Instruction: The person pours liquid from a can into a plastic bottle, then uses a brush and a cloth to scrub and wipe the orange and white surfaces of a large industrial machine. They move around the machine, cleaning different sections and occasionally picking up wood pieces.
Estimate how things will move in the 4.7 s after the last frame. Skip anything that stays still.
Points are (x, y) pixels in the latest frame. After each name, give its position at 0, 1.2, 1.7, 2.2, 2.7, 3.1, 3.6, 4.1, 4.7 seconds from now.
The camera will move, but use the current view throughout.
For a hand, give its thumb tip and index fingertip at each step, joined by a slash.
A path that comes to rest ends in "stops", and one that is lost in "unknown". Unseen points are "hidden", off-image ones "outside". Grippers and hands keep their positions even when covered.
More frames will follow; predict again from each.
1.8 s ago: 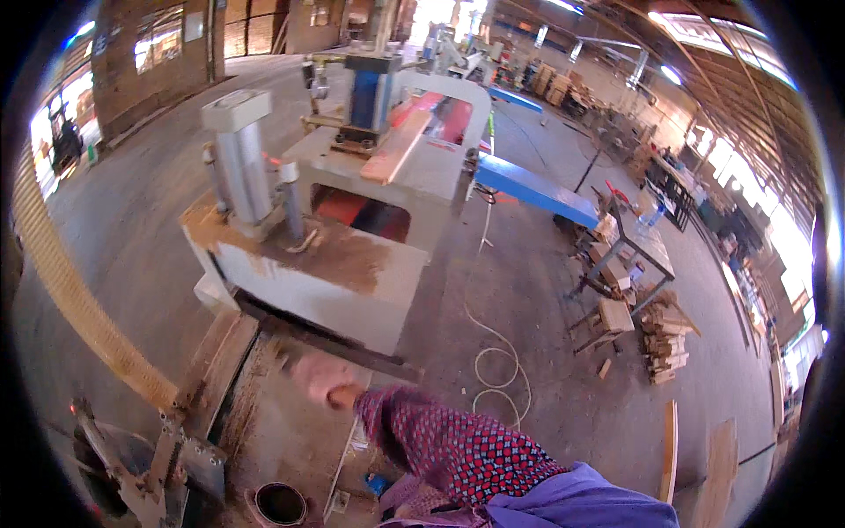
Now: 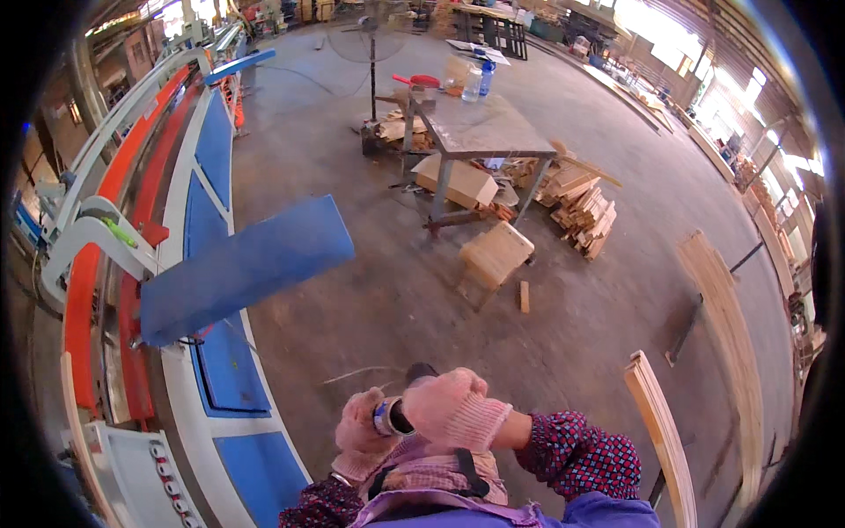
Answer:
small open metal can: (388, 416) (336, 140) (317, 93) (270, 58) (281, 30) (317, 24) (345, 30) (361, 31) (397, 45)
dark-handled paintbrush: (417, 378) (336, 139) (318, 93) (265, 56) (279, 28) (311, 25) (344, 24) (364, 26) (402, 45)
left hand: (402, 424)/(378, 394) (333, 135)/(336, 139) (321, 91)/(316, 92) (279, 59)/(276, 59) (287, 37)/(286, 35) (319, 28)/(318, 25) (347, 35)/(348, 32) (360, 35)/(362, 32) (394, 48)/(398, 46)
right hand: (426, 433)/(416, 420) (395, 140)/(400, 145) (374, 132)/(381, 137) (322, 94)/(326, 98) (337, 92)/(342, 98) (337, 90)/(339, 97) (319, 98)/(317, 104) (344, 74)/(342, 80) (383, 73)/(380, 78)

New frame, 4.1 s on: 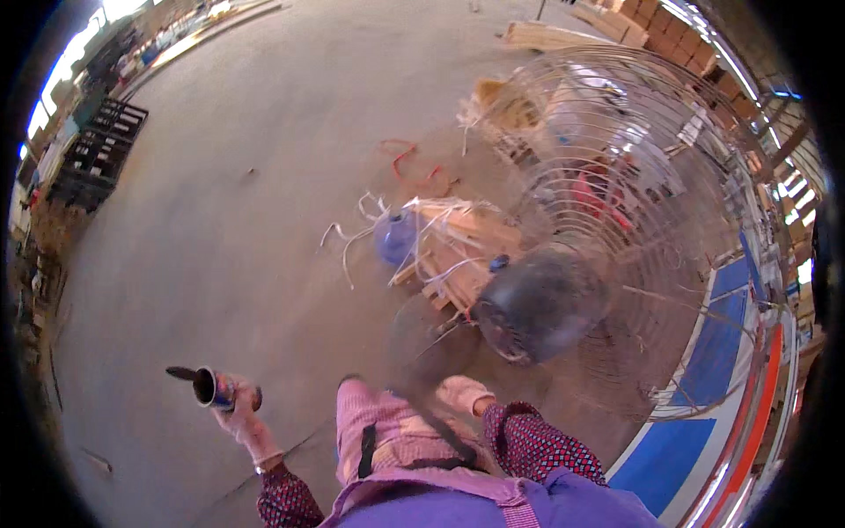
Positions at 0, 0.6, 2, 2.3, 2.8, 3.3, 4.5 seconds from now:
small open metal can: (215, 389) (246, 259) (327, 256) (316, 253) (318, 247) (321, 242) (346, 241)
dark-handled paintbrush: (185, 375) (242, 244) (325, 250) (312, 246) (315, 240) (318, 234) (346, 236)
blue bottle cap: (393, 219) (393, 219) (397, 221) (395, 218) (392, 218) (391, 218) (471, 222)
left hand: (244, 387)/(225, 382) (263, 268)/(250, 255) (339, 260)/(327, 250) (328, 258)/(321, 249) (329, 254)/(324, 245) (334, 251)/(330, 239) (356, 250)/(345, 234)
right hand: (437, 392)/(445, 393) (376, 298)/(383, 308) (397, 236)/(396, 231) (394, 236)/(396, 225) (392, 233)/(389, 229) (389, 232)/(390, 229) (421, 223)/(431, 220)

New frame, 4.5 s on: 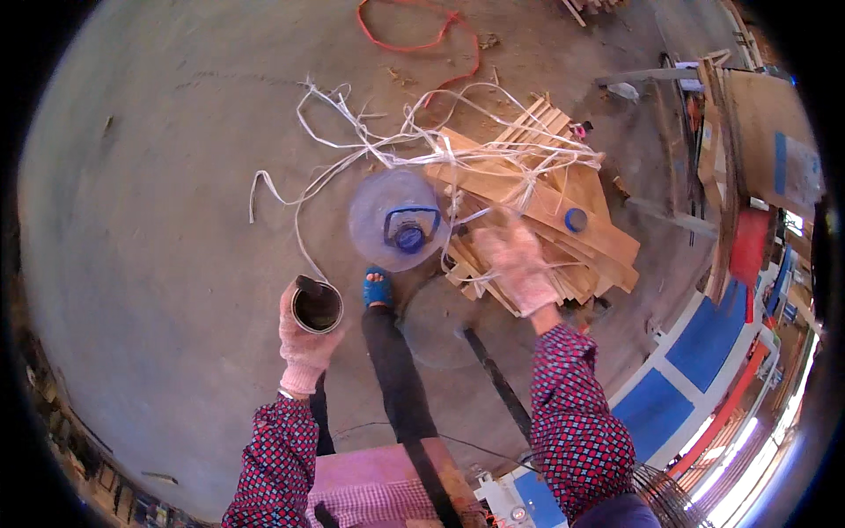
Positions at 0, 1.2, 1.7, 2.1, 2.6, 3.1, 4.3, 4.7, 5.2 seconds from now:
small open metal can: (317, 308) (315, 320) (322, 310) (324, 293) (307, 294) (292, 291) (279, 279) (274, 274) (270, 271)
dark-handled paintbrush: (310, 289) (313, 302) (323, 291) (331, 276) (315, 281) (298, 277) (280, 266) (274, 260) (270, 257)
large clear blue plastic bottle: (396, 219) (394, 218) (366, 234) (351, 246) (329, 258) (310, 264) (297, 266) stops
left hand: (346, 324)/(305, 282) (334, 332)/(299, 300) (336, 323)/(301, 292) (333, 300)/(304, 277) (318, 295)/(290, 278) (301, 294)/(279, 278) (288, 282)/(263, 270) (282, 275)/(257, 266) (277, 274)/(254, 265)
right hand: (481, 233)/(497, 206) (428, 238)/(431, 214) (368, 263)/(375, 243) (346, 280)/(354, 265) (313, 294)/(319, 274) (287, 297)/(288, 282) (269, 283)/(280, 273) (263, 278)/(274, 268) (261, 278)/(271, 268)

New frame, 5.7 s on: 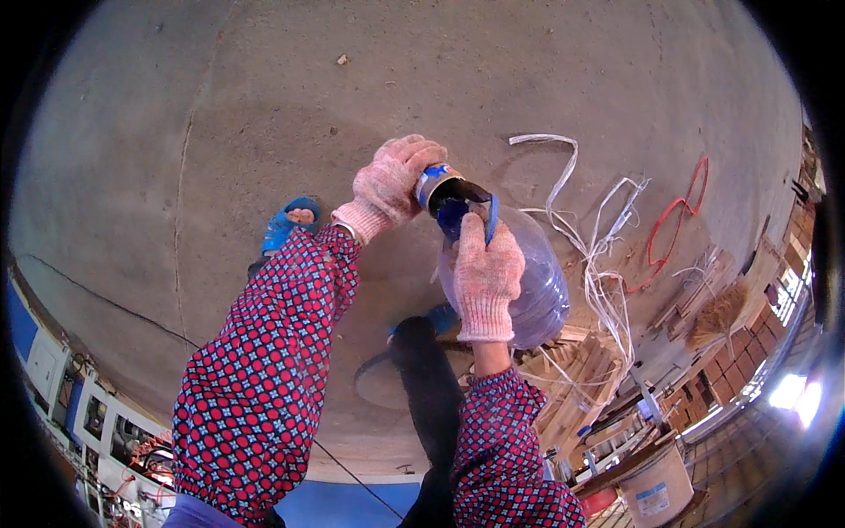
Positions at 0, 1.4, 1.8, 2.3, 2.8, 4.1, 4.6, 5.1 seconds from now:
small open metal can: (440, 189) (435, 185) (436, 185) (435, 185) (434, 185) (534, 353) (529, 401) (538, 421)
dark-handled paintbrush: (471, 191) (465, 186) (465, 186) (465, 186) (465, 187) (539, 351) (524, 408) (528, 435)
large clear blue plastic bottle: (518, 276) (515, 271) (515, 270) (514, 270) (515, 272) (555, 347) (561, 351) (561, 351)
left hand: (432, 191)/(444, 155) (427, 185)/(435, 150) (426, 187)/(436, 150) (427, 189)/(437, 150) (428, 186)/(436, 150) (540, 341)/(552, 317) (556, 385)/(557, 352) (562, 406)/(563, 377)
right hand: (472, 217)/(478, 219) (466, 206)/(472, 212) (466, 205)/(472, 212) (466, 203)/(473, 211) (466, 207)/(473, 211) (571, 396)/(572, 388) (569, 411)/(577, 407) (574, 409)/(582, 404)

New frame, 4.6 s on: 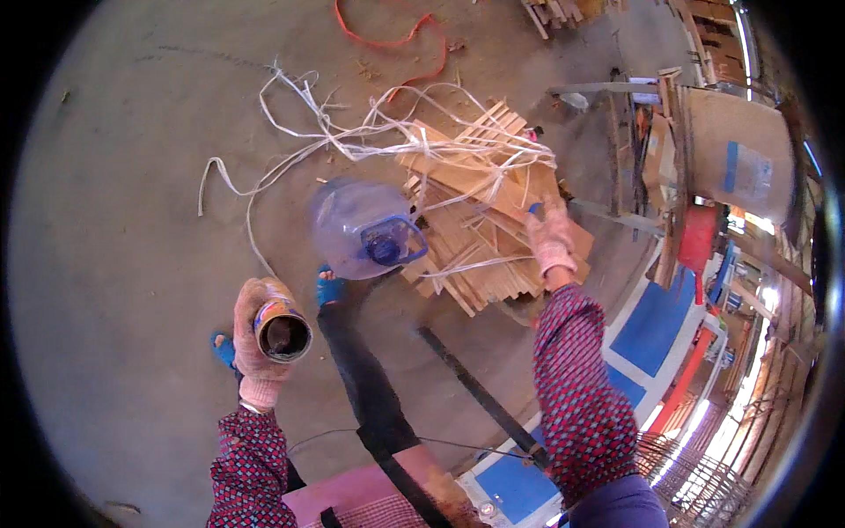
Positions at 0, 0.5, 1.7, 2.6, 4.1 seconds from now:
small open metal can: (280, 327) (301, 332) (239, 374) (241, 387) hidden
dark-handled paintbrush: (281, 335) (306, 349) (243, 381) (243, 390) hidden
blue bottle cap: (535, 210) (537, 205) (387, 237) (390, 226) hidden
left hand: (255, 308)/(258, 282) (265, 317)/(272, 290) (254, 370)/(226, 335) (248, 374)/(224, 351) outside
right hand: (528, 217)/(537, 201) (532, 208)/(539, 192) (389, 248)/(407, 227) (381, 230)/(407, 235) outside

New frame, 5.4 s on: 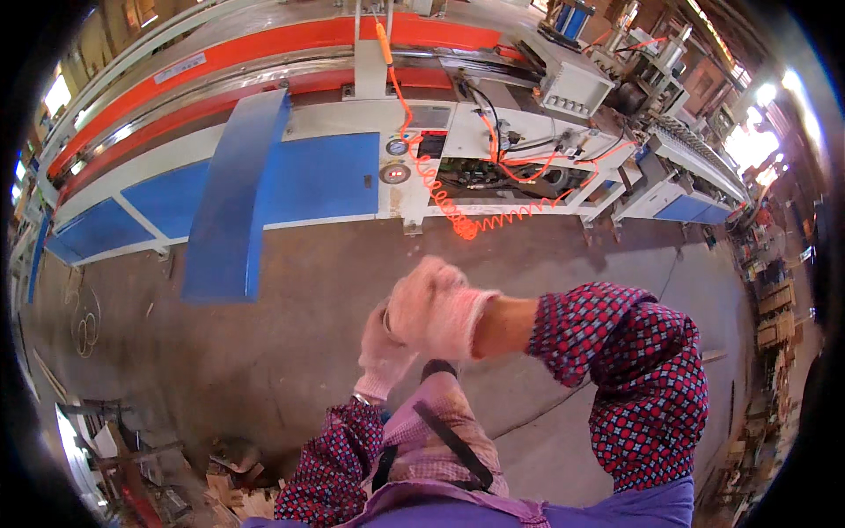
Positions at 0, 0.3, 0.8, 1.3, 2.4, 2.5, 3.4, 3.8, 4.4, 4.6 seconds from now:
small open metal can: (391, 318) (432, 253) (441, 172) (432, 110) (441, 112) (443, 117) (429, 99) (430, 100) (428, 94) (441, 100)
dark-handled paintbrush: hidden (444, 232) (470, 142) (461, 102) (514, 62) (498, 79) (388, 59) (387, 60) (433, 75) (472, 75)
left hand: (405, 310)/(408, 299) (449, 262)/(423, 234) (456, 178)/(434, 163) (451, 117)/(431, 102) (457, 117)/(429, 103) (458, 122)/(433, 107) (442, 99)/(411, 95) (441, 100)/(415, 96) (441, 94)/(415, 91) (452, 104)/(429, 94)
right hand: (438, 331)/(427, 327) (488, 229)/(485, 219) (497, 137)/(490, 130) (492, 104)/(488, 101) (514, 73)/(517, 72) (503, 83)/(503, 84) (385, 61)/(397, 62) (379, 63)/(393, 62) (440, 73)/(446, 70) (478, 75)/(486, 73)

